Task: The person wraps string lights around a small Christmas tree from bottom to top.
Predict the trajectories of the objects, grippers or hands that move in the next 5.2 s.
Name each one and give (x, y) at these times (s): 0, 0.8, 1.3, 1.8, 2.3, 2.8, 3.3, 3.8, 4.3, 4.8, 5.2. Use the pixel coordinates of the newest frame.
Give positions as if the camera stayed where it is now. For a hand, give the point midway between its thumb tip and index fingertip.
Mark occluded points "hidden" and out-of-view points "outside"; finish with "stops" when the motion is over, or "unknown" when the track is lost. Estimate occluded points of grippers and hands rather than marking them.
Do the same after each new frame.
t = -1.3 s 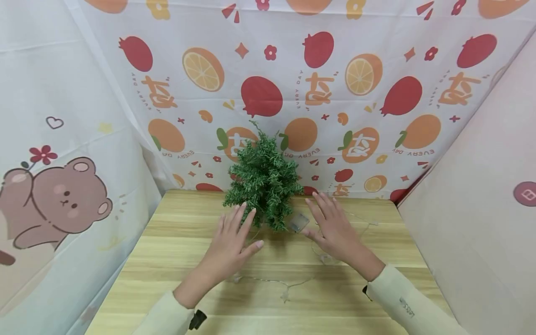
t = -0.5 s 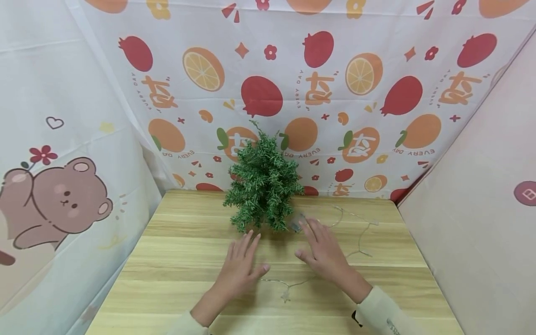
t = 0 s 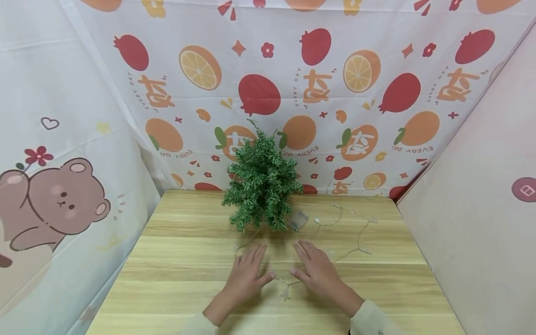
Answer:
string lights with star and ball bulbs: (291, 285) (288, 284) (287, 284) (290, 278) (299, 267) (301, 262) (302, 248) (296, 243) (290, 236) (287, 229) (292, 222)
left hand: (256, 260) (259, 280) (259, 283) (256, 279) (248, 275) (241, 272) (231, 261) (218, 248) (211, 235) (207, 222) (210, 211)
right hand: (279, 257) (279, 281) (277, 286) (281, 279) (291, 267) (298, 253) (301, 248) (304, 244) (308, 240) (309, 237) (317, 232)

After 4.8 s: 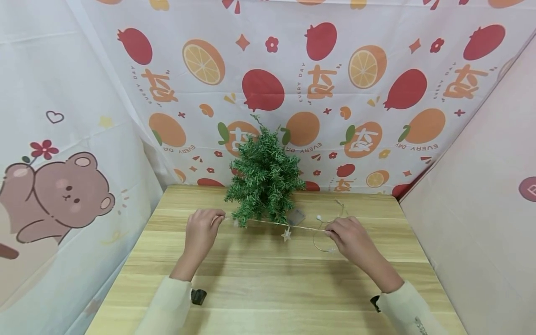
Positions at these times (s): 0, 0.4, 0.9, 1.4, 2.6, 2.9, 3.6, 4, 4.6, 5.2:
string lights with star and ball bulbs: (290, 226) (295, 220) (301, 216) (312, 214) (322, 201) (322, 200) (338, 194) (344, 198) (344, 197) (348, 194)
left hand: (209, 217) (212, 207) (216, 202) (226, 207) (235, 212) (250, 215) (318, 194) (332, 190) (330, 186) (329, 177)
right hand: (312, 234) (319, 229) (328, 225) (341, 219) (347, 193) (344, 190) (340, 193) (337, 193) (335, 195) (344, 197)

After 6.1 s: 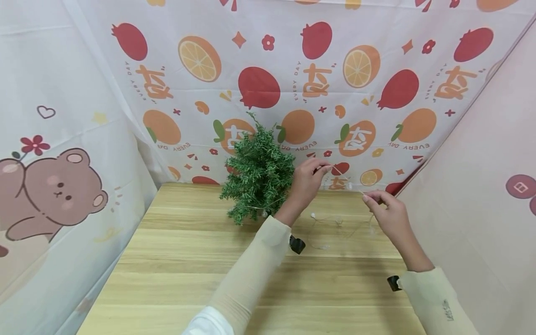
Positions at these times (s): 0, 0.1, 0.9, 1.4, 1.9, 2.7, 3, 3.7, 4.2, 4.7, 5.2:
string lights with star and ball bulbs: (348, 184) (348, 182) (348, 177) (350, 178) (345, 170) (360, 179) (360, 184) (367, 182) (372, 183) (369, 187) (362, 190)
left hand: (318, 166) (316, 164) (308, 150) (305, 150) (297, 136) (313, 152) (318, 167) (321, 177) (340, 167) (359, 165) (352, 164)
right hand: (351, 198) (355, 199) (363, 211) (371, 212) (372, 210) (391, 199) (392, 187) (388, 170) (374, 170) (359, 167) (351, 169)

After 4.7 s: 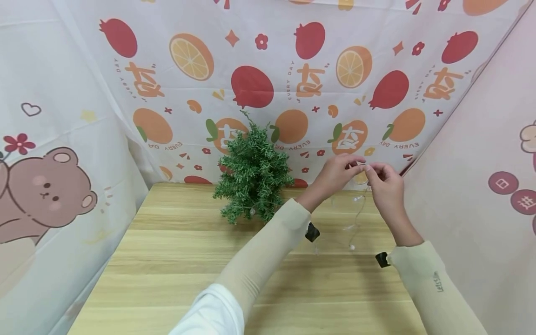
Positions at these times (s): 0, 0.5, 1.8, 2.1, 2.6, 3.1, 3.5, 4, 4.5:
string lights with star and ball bulbs: (363, 186) (356, 189) (327, 168) (325, 165) (321, 163) (311, 157) (305, 152) (295, 151) (285, 145)
left hand: (353, 165) (347, 164) (320, 129) (312, 126) (306, 118) (291, 104) (284, 91) (271, 85) (259, 81)
right hand: (354, 167) (346, 169) (327, 194) (322, 198) (317, 200) (313, 202) (303, 212) (295, 218) (288, 222)

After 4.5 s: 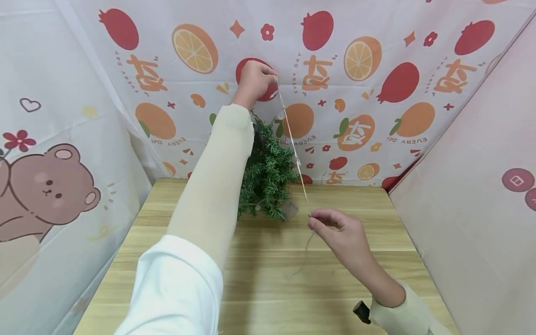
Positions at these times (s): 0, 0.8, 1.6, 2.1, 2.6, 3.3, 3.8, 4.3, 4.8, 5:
string lights with star and ball bulbs: (292, 141) (283, 143) (285, 142) (270, 143) (257, 149) (245, 170) (248, 182) (251, 195) (260, 201) (265, 200)
left hand: (264, 74) (245, 74) (240, 69) (224, 76) (212, 100) (206, 131) (203, 145) (200, 154) (201, 162) (201, 165)
right hand: (296, 221) (296, 219) (304, 215) (286, 205) (271, 190) (256, 200) (271, 215) (270, 229) (289, 224) (308, 217)

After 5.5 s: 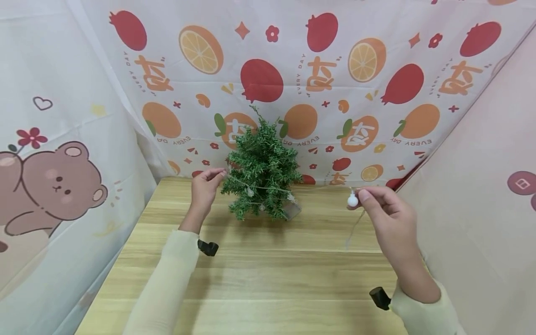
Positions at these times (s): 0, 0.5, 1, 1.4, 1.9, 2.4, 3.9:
string lights with star and ball bulbs: (285, 191) (289, 185) (289, 183) (289, 180) (290, 181) (309, 183) (323, 173)
left hand: (211, 170) (215, 173) (222, 176) (223, 177) (223, 178) (294, 172) (320, 159)
right hand: (346, 196) (361, 178) (367, 159) (368, 146) (359, 151) (333, 164) (323, 176)

